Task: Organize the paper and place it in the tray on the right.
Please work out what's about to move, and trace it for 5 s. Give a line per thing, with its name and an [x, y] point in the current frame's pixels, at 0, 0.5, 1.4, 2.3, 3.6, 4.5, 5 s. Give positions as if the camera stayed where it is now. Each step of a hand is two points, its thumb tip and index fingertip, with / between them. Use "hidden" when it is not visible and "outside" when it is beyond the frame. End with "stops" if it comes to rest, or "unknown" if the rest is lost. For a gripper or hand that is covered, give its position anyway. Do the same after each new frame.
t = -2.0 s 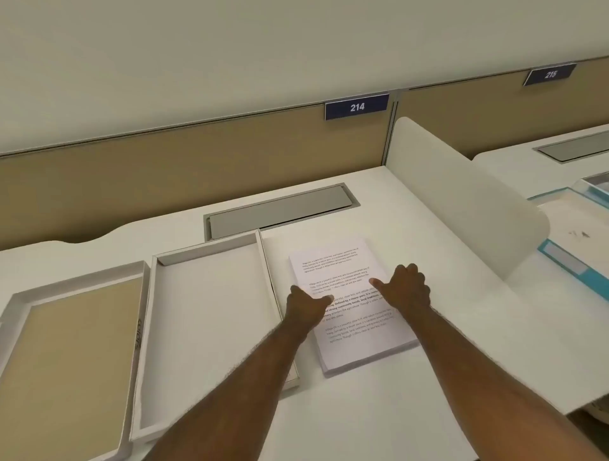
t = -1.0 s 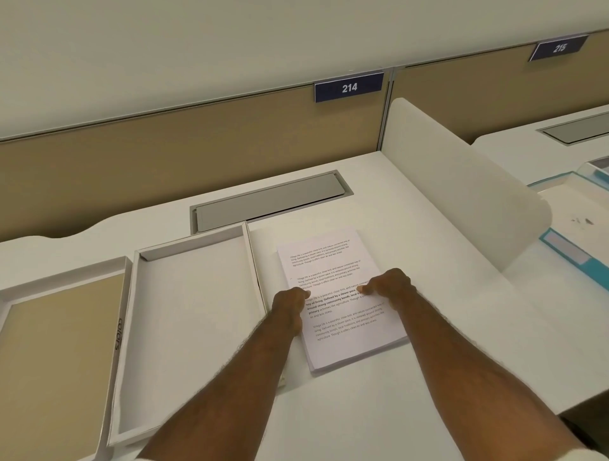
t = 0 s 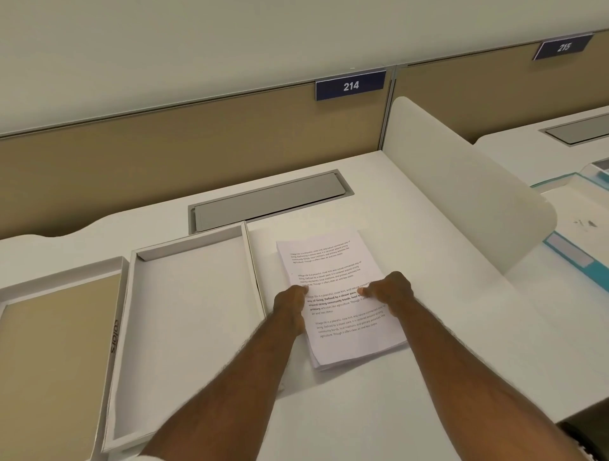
stack of printed paper: [339, 294] [341, 283] [331, 254] [334, 258] [327, 260] [334, 259] [318, 248]
left hand: [311, 290]/[306, 291] [306, 279]/[304, 273] [295, 255]/[285, 242] [293, 262]/[288, 252] [303, 229]/[283, 206] [288, 267]/[286, 256] [273, 245]/[270, 233]
right hand: [357, 292]/[381, 289] [362, 279]/[378, 272] [357, 252]/[373, 240] [366, 258]/[374, 250] [343, 214]/[371, 179] [364, 268]/[381, 258] [356, 238]/[363, 234]

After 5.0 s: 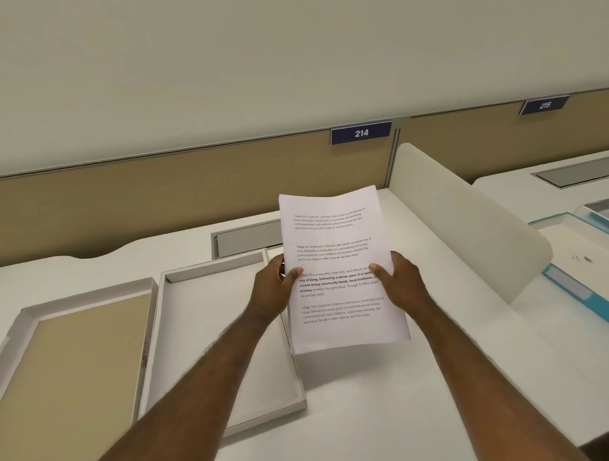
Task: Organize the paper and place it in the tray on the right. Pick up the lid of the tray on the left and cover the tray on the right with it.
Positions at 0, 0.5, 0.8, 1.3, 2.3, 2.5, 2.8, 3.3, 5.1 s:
stack of printed paper: [340, 271] [248, 301] [220, 323] [224, 332] [224, 335] stops
green and white box lid: [78, 373] [78, 373] [78, 373] [78, 373] [78, 373] [78, 373] [78, 373] [78, 373] outside
left hand: [299, 267]/[295, 257] [195, 296]/[202, 294] [168, 323]/[174, 328] [178, 331]/[178, 335] [193, 346]/[184, 335] [198, 344]/[184, 333] [202, 337]/[178, 325] [111, 332]/[98, 315] outside
right hand: [372, 263]/[378, 260] [277, 289]/[285, 287] [247, 308]/[259, 304] [249, 320]/[264, 315] [239, 316]/[267, 304] [238, 316]/[267, 304] [234, 320]/[263, 301] [172, 322]/[180, 305] [38, 352]/[47, 326]

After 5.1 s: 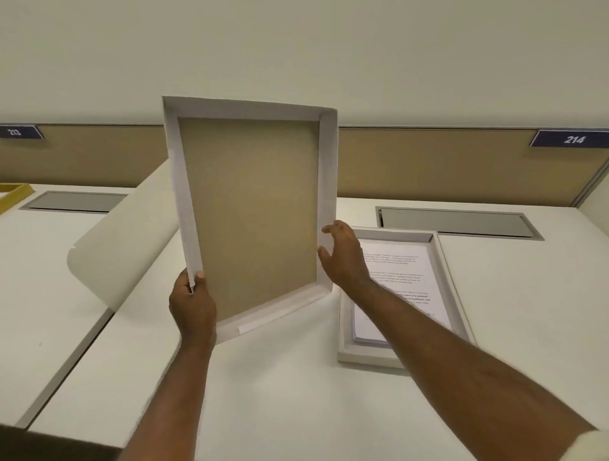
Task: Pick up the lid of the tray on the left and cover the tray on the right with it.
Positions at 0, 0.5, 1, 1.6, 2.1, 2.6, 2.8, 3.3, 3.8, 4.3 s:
green and white box lid: [253, 214] [281, 163] [339, 124] [407, 134] [410, 213] [404, 244] [403, 251] [399, 267] [399, 281] [400, 287]
right hand: [317, 247]/[319, 232] [222, 239]/[270, 211] [395, 194]/[414, 166] [527, 165]/[509, 155] [484, 195]/[470, 208] [462, 229]/[457, 221] [455, 238]/[457, 229] [447, 257]/[448, 252] [450, 273]/[450, 264] [451, 283]/[449, 272]

